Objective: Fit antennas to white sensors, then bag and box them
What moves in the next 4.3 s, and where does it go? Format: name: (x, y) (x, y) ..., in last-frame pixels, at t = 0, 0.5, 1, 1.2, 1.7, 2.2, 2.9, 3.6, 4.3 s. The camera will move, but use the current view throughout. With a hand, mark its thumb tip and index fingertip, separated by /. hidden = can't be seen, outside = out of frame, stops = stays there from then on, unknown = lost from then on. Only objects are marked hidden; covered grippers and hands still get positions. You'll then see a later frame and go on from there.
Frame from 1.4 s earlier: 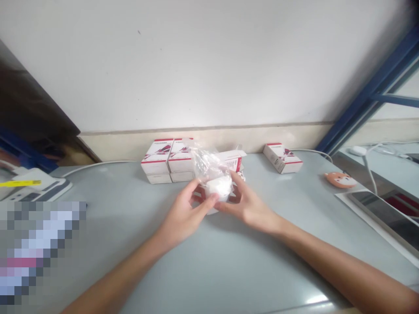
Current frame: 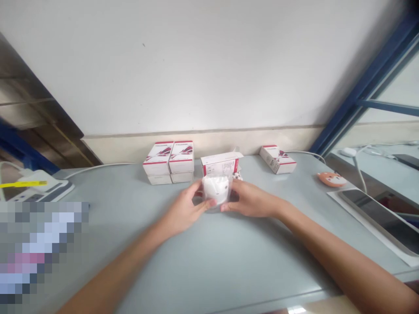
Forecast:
white motion sensor: (215, 189) (210, 187) (201, 181) (199, 179) (202, 180) (221, 173) (211, 186) (211, 177) (201, 191)
clear plastic bag: (217, 186) (210, 185) (201, 182) (200, 180) (200, 179) (218, 174) (210, 189) (211, 177) (202, 193)
left hand: (217, 200)/(214, 183) (217, 194)/(212, 184) (199, 173)/(207, 172) (196, 173)/(202, 169) (201, 176)/(205, 169) (210, 197)/(202, 166) (200, 176)/(201, 174) (204, 185)/(211, 177) (194, 172)/(204, 181)
right hand: (221, 210)/(213, 194) (217, 215)/(211, 198) (222, 185)/(223, 188) (228, 174)/(228, 174) (218, 183)/(223, 182) (238, 168)/(245, 171) (229, 175)/(234, 182) (230, 172)/(232, 179) (226, 201)/(218, 205)

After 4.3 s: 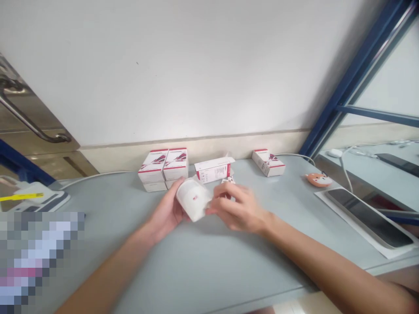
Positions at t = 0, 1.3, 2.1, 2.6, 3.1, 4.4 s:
white motion sensor: (193, 198) (243, 144) (228, 161) (216, 173) (207, 179) (206, 189)
clear plastic bag: (194, 200) (242, 144) (228, 160) (217, 170) (207, 176) (206, 188)
red and white cardboard box: (213, 171) (215, 188) (212, 193) (207, 204) hidden (209, 198)
left hand: (187, 180)/(197, 188) (218, 177)/(209, 157) (200, 209)/(215, 199) (208, 213)/(198, 205) unknown
right hand: (217, 206)/(209, 210) (234, 167)/(244, 135) (224, 189)/(226, 154) (219, 205)/(211, 170) (220, 200)/(205, 183) (220, 187)/(210, 181)

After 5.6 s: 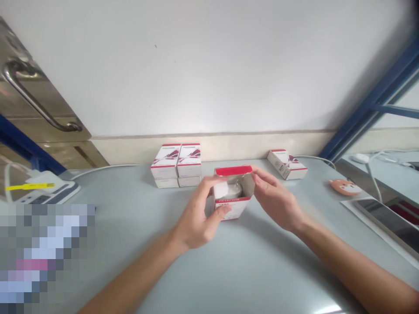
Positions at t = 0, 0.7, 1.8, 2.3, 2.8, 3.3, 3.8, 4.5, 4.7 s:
red and white cardboard box: (232, 197) (232, 200) (234, 199) (228, 200) (227, 204) (225, 208) stops
small white mounting bracket: hidden hidden (251, 184) (247, 182) (254, 162) (217, 184) (226, 188) (219, 186) (221, 185)
left hand: (228, 205)/(226, 182) (226, 202)/(221, 178) (226, 209)/(236, 197) (223, 203)/(213, 191) (214, 183)/(220, 178) (209, 185)/(213, 186) (207, 185)/(212, 185) (209, 189)/(216, 180) (209, 188)/(216, 194)
right hand: (252, 176)/(237, 170) (245, 182)/(236, 173) (256, 167)/(245, 166) (242, 184)/(240, 181) (254, 167)/(252, 163) (218, 188)/(210, 185) (237, 189)/(228, 193) (223, 187)/(219, 192) (225, 187)/(219, 187)

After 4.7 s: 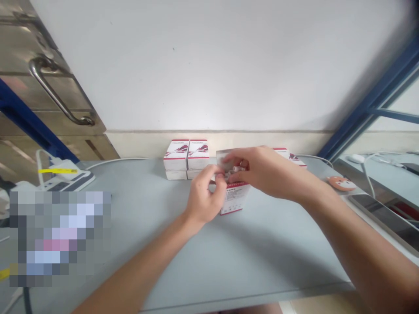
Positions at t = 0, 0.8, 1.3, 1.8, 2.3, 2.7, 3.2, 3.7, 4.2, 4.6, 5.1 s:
red and white cardboard box: (233, 194) (235, 191) (235, 191) (239, 187) (240, 181) (247, 182) (238, 183) (234, 186) (220, 171) (224, 155) (175, 143)
small white mounting bracket: (230, 173) (235, 176) (234, 176) (235, 174) (242, 177) (248, 180) hidden hidden hidden hidden hidden
left hand: (220, 175)/(225, 180) (223, 175)/(226, 182) (224, 176)/(227, 183) (224, 175)/(226, 180) (227, 173)/(217, 162) (236, 189)/(241, 173) (228, 180)/(223, 163) (231, 185)/(232, 170) (210, 162)/(199, 162) (170, 147)/(176, 147) (160, 152)/(174, 150)
right hand: (234, 174)/(228, 174) (251, 169)/(247, 168) (251, 171)/(247, 173) (245, 165)/(241, 162) (245, 169)/(236, 162) (256, 156)/(245, 157) (248, 168)/(238, 171) (245, 176)/(236, 173) (230, 190)/(235, 153) (227, 186)/(237, 156) (183, 159)/(165, 147)

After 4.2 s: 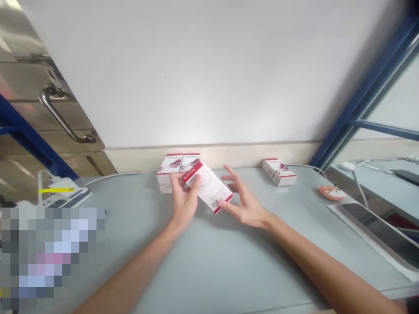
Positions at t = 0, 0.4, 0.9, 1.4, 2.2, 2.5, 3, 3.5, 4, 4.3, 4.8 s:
red and white cardboard box: (209, 186) (210, 171) (168, 160) (170, 157) stops
red and white cardboard box: (279, 172) (279, 172) (279, 172) (279, 172) (278, 170) (273, 171) (243, 167) (221, 191) (227, 194) (238, 195) (235, 200)
left hand: (199, 178)/(190, 178) (162, 164)/(168, 163) (154, 167)/(169, 165) (156, 168)/(170, 163) (171, 167)/(169, 163) (170, 167)/(168, 165) (172, 171)/(153, 161) (222, 193)/(209, 172) (223, 203)/(218, 176) (221, 208)/(230, 187) (227, 212)/(232, 214)
right hand: (218, 205)/(223, 167) (214, 201)/(221, 173) (175, 174)/(158, 165) (175, 169)/(159, 161) (261, 169)/(262, 159) (269, 172)/(278, 166) (250, 167)/(243, 167) (236, 183)/(223, 177) (235, 190)/(233, 183) (255, 167)/(251, 186) (253, 177)/(245, 174)

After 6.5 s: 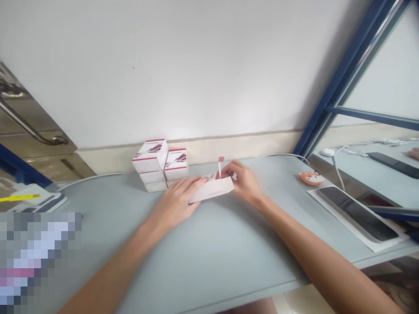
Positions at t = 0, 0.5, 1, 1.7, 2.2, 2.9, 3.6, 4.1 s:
red and white cardboard box: (211, 188) (215, 178) (209, 172) stops
white motion sensor with antenna: hidden (262, 153) (223, 174) (214, 196) (217, 195) (204, 198) (204, 195) (213, 207)
clear plastic bag: hidden (260, 153) (224, 172) (216, 191) (228, 164) hidden hidden hidden
left hand: (198, 196)/(207, 181) (207, 188)/(210, 174) (219, 184)/(218, 177) (205, 185)/(222, 188) (211, 189)/(221, 192) (199, 187)/(213, 188) (197, 188)/(215, 189) (206, 195)/(223, 199)
right hand: (226, 179)/(223, 178) (271, 150)/(273, 151) (237, 157)/(234, 161) (220, 171)/(226, 173) (232, 139)/(239, 136) (218, 167)/(222, 177) (220, 166)/(231, 183) (268, 140)/(267, 152)

